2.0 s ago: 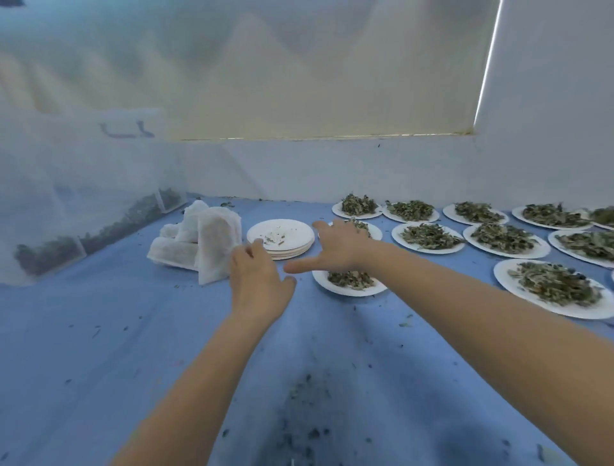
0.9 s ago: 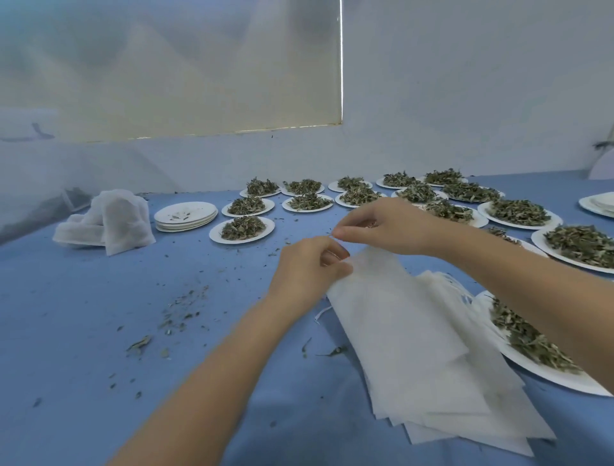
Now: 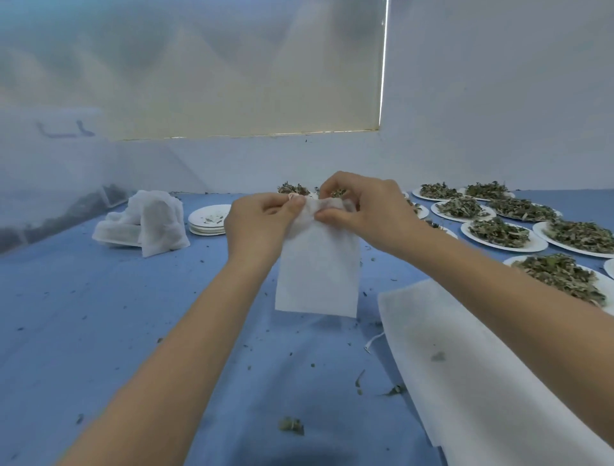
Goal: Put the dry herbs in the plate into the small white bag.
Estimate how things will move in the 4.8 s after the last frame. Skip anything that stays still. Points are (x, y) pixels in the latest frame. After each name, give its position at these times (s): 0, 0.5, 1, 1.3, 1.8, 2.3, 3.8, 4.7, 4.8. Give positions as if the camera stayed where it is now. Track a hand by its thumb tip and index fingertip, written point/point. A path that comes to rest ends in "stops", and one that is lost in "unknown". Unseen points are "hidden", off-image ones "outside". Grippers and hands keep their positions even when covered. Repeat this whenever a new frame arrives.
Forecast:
small white fabric bag: (319, 259) (227, 243) (192, 221) (200, 226) (205, 235) (239, 230) (252, 221) stops
left hand: (301, 193)/(304, 199) (244, 183)/(254, 193) (218, 189)/(225, 192) (203, 193)/(208, 201) (226, 249)/(232, 218) (247, 240)/(237, 224) (264, 228)/(255, 213) (267, 228)/(260, 215) (267, 228)/(262, 214)
right hand: (316, 212)/(323, 202) (239, 196)/(246, 207) (197, 210)/(217, 236) (208, 210)/(202, 225) (245, 199)/(232, 215) (271, 235)/(276, 215) (266, 216)/(255, 212) (261, 215)/(266, 199) (259, 215)/(265, 204)

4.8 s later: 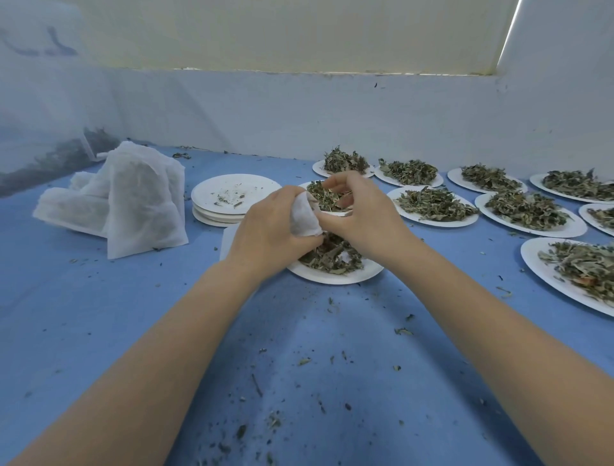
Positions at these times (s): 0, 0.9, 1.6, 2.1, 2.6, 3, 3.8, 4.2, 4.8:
small white fabric bag: (300, 219) (307, 228) (273, 207) (275, 217) (297, 221) (298, 226) (300, 228) (306, 222) (285, 215)
left hand: (319, 231)/(313, 204) (332, 245)/(317, 198) (274, 230)/(265, 201) (270, 238)/(268, 206) (296, 244)/(292, 209) (296, 245)/(295, 208) (301, 246)/(300, 207) (317, 240)/(308, 197) (276, 236)/(272, 196)
right hand: (308, 209)/(319, 187) (310, 230)/(300, 228) (308, 258)/(297, 240) (329, 209)/(328, 210) (315, 216)/(310, 202) (319, 216)/(327, 234) (317, 226)/(310, 239) (318, 224)/(305, 217) (354, 230)/(330, 232)

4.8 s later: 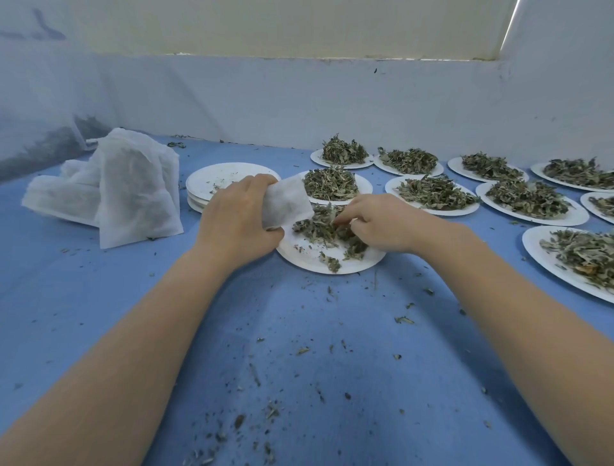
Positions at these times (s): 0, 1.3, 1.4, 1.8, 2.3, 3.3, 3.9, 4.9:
small white fabric bag: (282, 204) (304, 215) (302, 210) (304, 208) (303, 212) (277, 205) (280, 208) (286, 204)
left hand: (273, 225)/(269, 183) (297, 235)/(299, 192) (303, 232)/(300, 187) (318, 227)/(305, 186) (321, 226)/(303, 198) (274, 222)/(269, 185) (275, 225)/(273, 189) (302, 218)/(288, 183)
right hand: (353, 219)/(328, 220) (323, 203)/(333, 214) (315, 201)/(306, 195) (324, 205)/(303, 191) (311, 206)/(297, 198) (343, 204)/(321, 203) (334, 235)/(328, 227) (305, 200)/(283, 192)

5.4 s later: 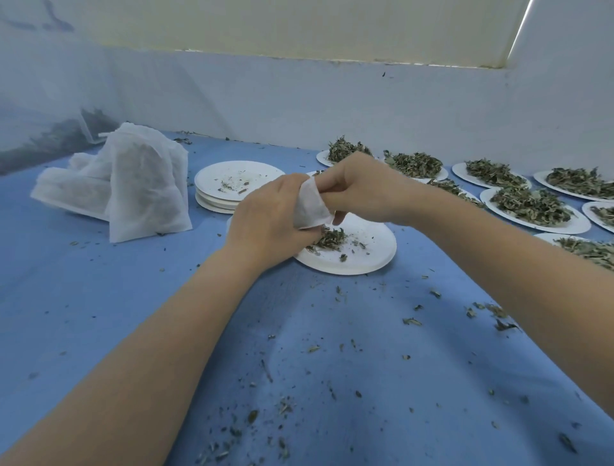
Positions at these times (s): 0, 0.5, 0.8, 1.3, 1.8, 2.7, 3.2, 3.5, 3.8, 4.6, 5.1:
small white fabric bag: (308, 206) (295, 202) (275, 192) (282, 196) (287, 201) (292, 197) (291, 196) (290, 200) (270, 187) (145, 177) (156, 170)
white paper plate: (342, 242) (342, 242) (342, 242) (342, 242) (342, 242) (342, 242) (342, 242) (342, 242) (342, 242) (264, 191) (234, 179)
left hand: (319, 220)/(306, 181) (309, 220)/(295, 171) (276, 211)/(268, 170) (281, 215)/(275, 175) (283, 222)/(279, 179) (311, 215)/(296, 183) (311, 209)/(296, 181) (313, 210)/(290, 190) (273, 210)/(258, 170) (167, 190)/(101, 164) (166, 188)/(103, 150)
right hand: (318, 205)/(302, 215) (310, 198)/(290, 180) (305, 213)/(305, 208) (306, 240)/(304, 216) (326, 218)/(320, 220) (297, 192)/(286, 186) (301, 195)/(283, 187) (300, 197)/(279, 191) (303, 159)/(286, 149) (222, 224)/(288, 153) (194, 188)/(258, 159)

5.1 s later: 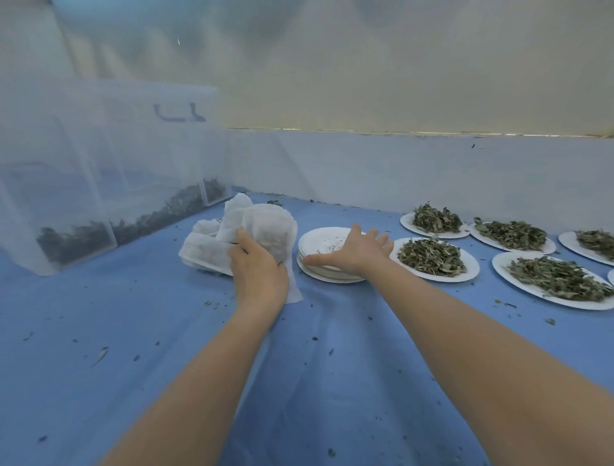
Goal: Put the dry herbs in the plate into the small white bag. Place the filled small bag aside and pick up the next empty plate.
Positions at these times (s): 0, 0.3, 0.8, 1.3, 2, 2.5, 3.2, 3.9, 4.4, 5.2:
small white fabric bag: (271, 240) (287, 252) (282, 275) stops
small white fabric bag: hidden hidden outside outside outside outside outside (529, 419) (497, 368) (477, 329)
white paper plate: (333, 248) (345, 253) stops
white paper plate: (434, 260) (434, 260) (434, 260) (445, 260) (464, 294) (507, 359) (513, 363) stops
left hand: (280, 258)/(237, 226) (304, 262)/(248, 209) (439, 342)/(402, 300) (440, 275)/(425, 285) (433, 309)/(428, 308) (502, 420)/(465, 393) outside outside (589, 289)/(589, 282) (564, 263)/(588, 275)
right hand: (303, 258)/(354, 229) (306, 260)/(353, 226) (440, 337)/(473, 292) (454, 289)/(481, 283) (454, 328)/(519, 281) (539, 429)/(563, 360) unknown

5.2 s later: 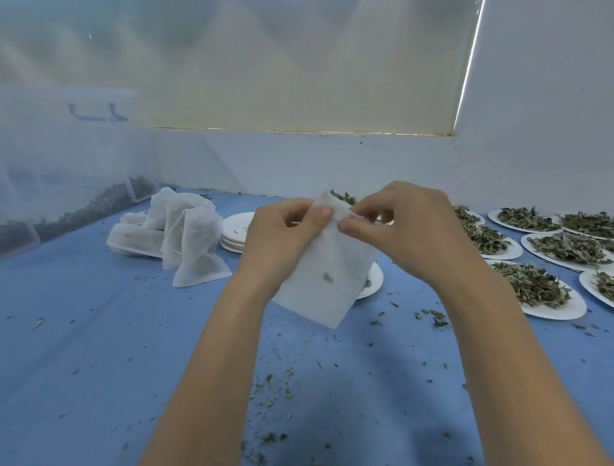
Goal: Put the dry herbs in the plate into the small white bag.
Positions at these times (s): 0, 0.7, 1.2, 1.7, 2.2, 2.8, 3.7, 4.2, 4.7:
small white fabric bag: (326, 262) (315, 270) (332, 247) (332, 257) (339, 259) (293, 260) (312, 250) (314, 252) (312, 255)
left hand: (329, 205)/(339, 210) (340, 202)/(348, 207) (354, 201)/(358, 203) (326, 223)/(336, 218) (322, 275)/(330, 236) (297, 269)/(293, 240) (320, 258)/(312, 234) (322, 262)/(316, 238) (322, 264)/(315, 236)
right hand: (337, 218)/(339, 218) (329, 229)/(338, 245) (335, 235)/(331, 241) (328, 229)/(318, 242) (343, 224)/(324, 239) (336, 260)/(343, 251) (319, 241)/(322, 230) (320, 252)/(309, 240) (315, 248)/(313, 239)

